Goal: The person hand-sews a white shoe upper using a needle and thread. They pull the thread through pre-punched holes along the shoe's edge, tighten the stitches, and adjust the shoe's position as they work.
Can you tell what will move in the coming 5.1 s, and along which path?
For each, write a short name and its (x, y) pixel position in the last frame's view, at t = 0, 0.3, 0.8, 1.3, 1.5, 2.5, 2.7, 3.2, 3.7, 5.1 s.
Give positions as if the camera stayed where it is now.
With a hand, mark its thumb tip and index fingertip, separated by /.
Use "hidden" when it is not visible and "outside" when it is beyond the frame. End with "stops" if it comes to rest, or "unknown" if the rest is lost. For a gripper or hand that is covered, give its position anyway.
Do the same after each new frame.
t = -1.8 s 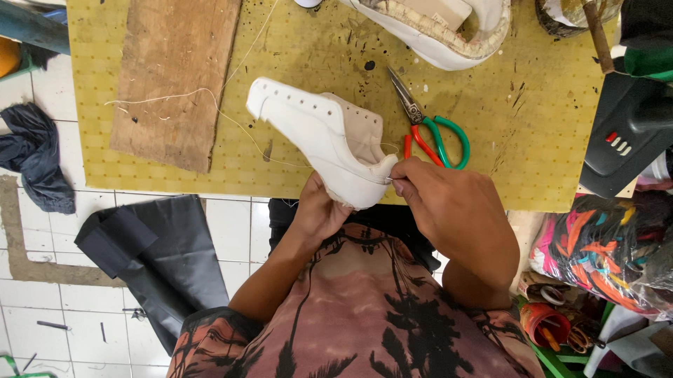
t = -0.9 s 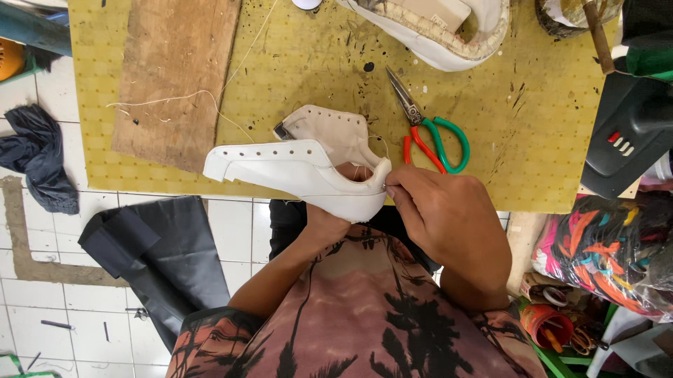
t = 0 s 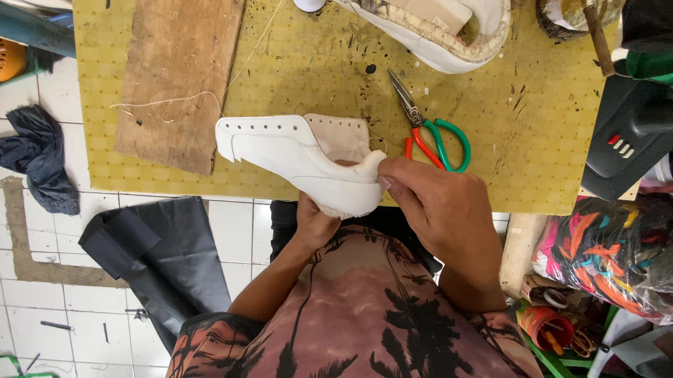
white leather shoe upper: (313, 170) (311, 184) (308, 167) (307, 154) (307, 151) (300, 164) (290, 172) (311, 165) (311, 174) (310, 206)
white sewing thread: (381, 145) (374, 146) (387, 191) (390, 184) (374, 204) (374, 154) (404, 154) (254, 48) (295, 124) (365, 220)
left hand: (355, 206)/(355, 178) (363, 227)/(350, 186) (349, 218)/(340, 203) (343, 214)/(325, 201) (343, 209)/(314, 220) (348, 223)/(338, 188) (327, 225)/(300, 174) (293, 202)/(312, 161) (302, 183)/(328, 161) (314, 213)/(323, 198)
right hand: (388, 185)/(383, 184) (378, 197)/(376, 204) (399, 207)/(392, 209) (403, 191)/(397, 192) (395, 246)/(380, 182) (396, 167)/(396, 170) (458, 144)/(455, 146) (348, 229)/(381, 173) (346, 223)/(360, 176) (381, 223)/(380, 233)

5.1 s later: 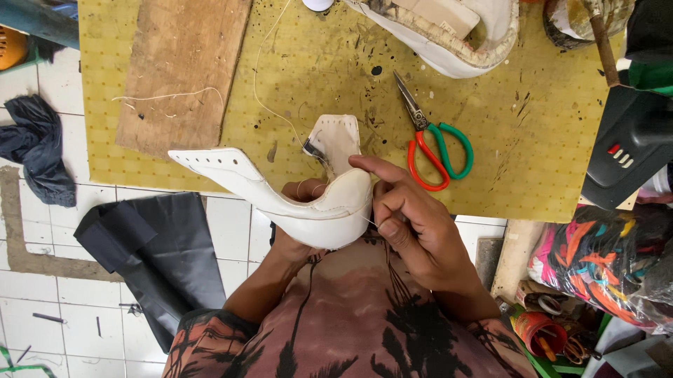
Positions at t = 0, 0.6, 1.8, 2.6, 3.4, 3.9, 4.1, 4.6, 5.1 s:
white leather shoe upper: (313, 206) (328, 225) (331, 143) (321, 147) (319, 146) (315, 146) (313, 144) (301, 134) (307, 135)
white sewing thread: (368, 222) (363, 234) (276, 162) (283, 185) (280, 183) (280, 185) (281, 187) (296, 188) (302, 184)
left hand: (316, 212)/(325, 198) (333, 214)/(328, 225) (350, 207)/(346, 181) (338, 209)/(335, 186) (336, 209)/(332, 188) (339, 207)/(333, 190) (340, 205)/(333, 192) (346, 198)/(342, 191) (347, 192)/(348, 189)
right hand: (386, 225)/(384, 235) (380, 233)/(378, 245) (419, 142)/(425, 132) (369, 205)/(355, 193) (370, 203)/(348, 189) (369, 204)/(348, 190) (369, 204)/(346, 190) (364, 197)/(350, 191) (360, 186)/(352, 186)

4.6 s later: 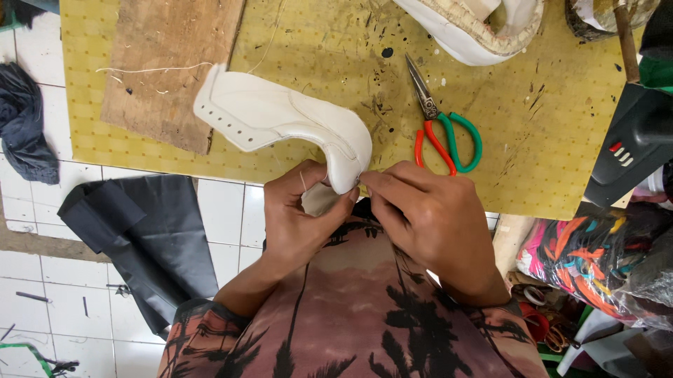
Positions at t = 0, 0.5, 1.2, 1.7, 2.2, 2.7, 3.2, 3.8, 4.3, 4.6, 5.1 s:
white leather shoe upper: (310, 122) (316, 123) (330, 118) (343, 127) (342, 123) (341, 122) (330, 119) (325, 129) (323, 129) (319, 130) (313, 130)
dark-handled stitching awl needle: hidden (392, 194) (390, 180) (396, 175) hidden hidden hidden (400, 195) (400, 208) (395, 203) hidden
white sewing thread: (303, 180) (308, 175) (316, 156) (338, 167) (323, 149) (320, 148) (327, 146) (368, 173) (372, 175) (365, 172) (358, 172)
left hand: (356, 193)/(352, 185) (356, 186)/(357, 182) (360, 193)/(362, 170) (337, 174)/(338, 174) (357, 161)/(359, 161) (354, 165)/(358, 159) (371, 178)/(354, 168) (353, 166)/(342, 183) (351, 168)/(344, 177) (347, 169)/(334, 184) (338, 171)/(322, 183)
right hand: (376, 193)/(362, 186) (371, 180)/(362, 180) (373, 178)/(365, 180) (379, 168)/(374, 170) (380, 164)/(382, 170) (377, 160)/(378, 166) (379, 158)/(375, 167) (388, 164)/(385, 170) (387, 178)/(384, 185) (377, 173)/(374, 181) (372, 183)/(361, 186)

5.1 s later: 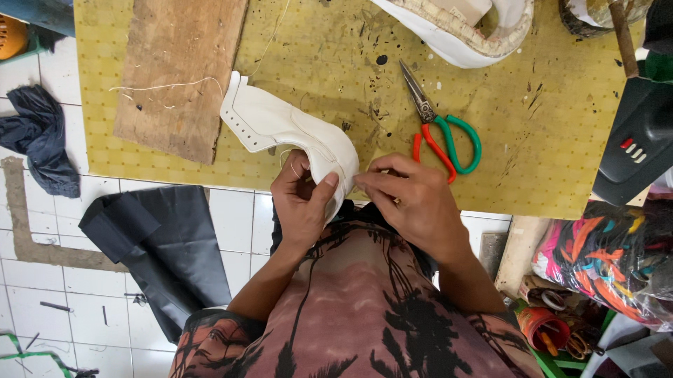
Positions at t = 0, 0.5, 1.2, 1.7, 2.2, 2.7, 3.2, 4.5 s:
white leather shoe upper: (309, 136) (306, 137) (310, 138) (317, 149) (314, 170) (316, 175) (315, 174) (318, 183)
dark-handled stitching awl needle: hidden hidden hidden (425, 184) (398, 205) (397, 204) hidden hidden
white sewing thread: (353, 176) (288, 169) (360, 162) (287, 168) (255, 79) (297, 201) (253, 83) (371, 202)
left hand: (335, 176)/(320, 188) (329, 177)/(318, 188) (335, 179)/(327, 182) (325, 195)/(325, 183) (337, 226)/(342, 208) (291, 194)/(288, 227) (334, 229)/(335, 207) (343, 233)/(341, 218)
right hand: (367, 186)/(356, 189) (357, 166)/(354, 167) (377, 155)/(376, 157) (398, 174)/(392, 154) (354, 212)/(354, 196) (366, 198)/(363, 198) (365, 199)/(376, 194) (376, 185)/(374, 203)

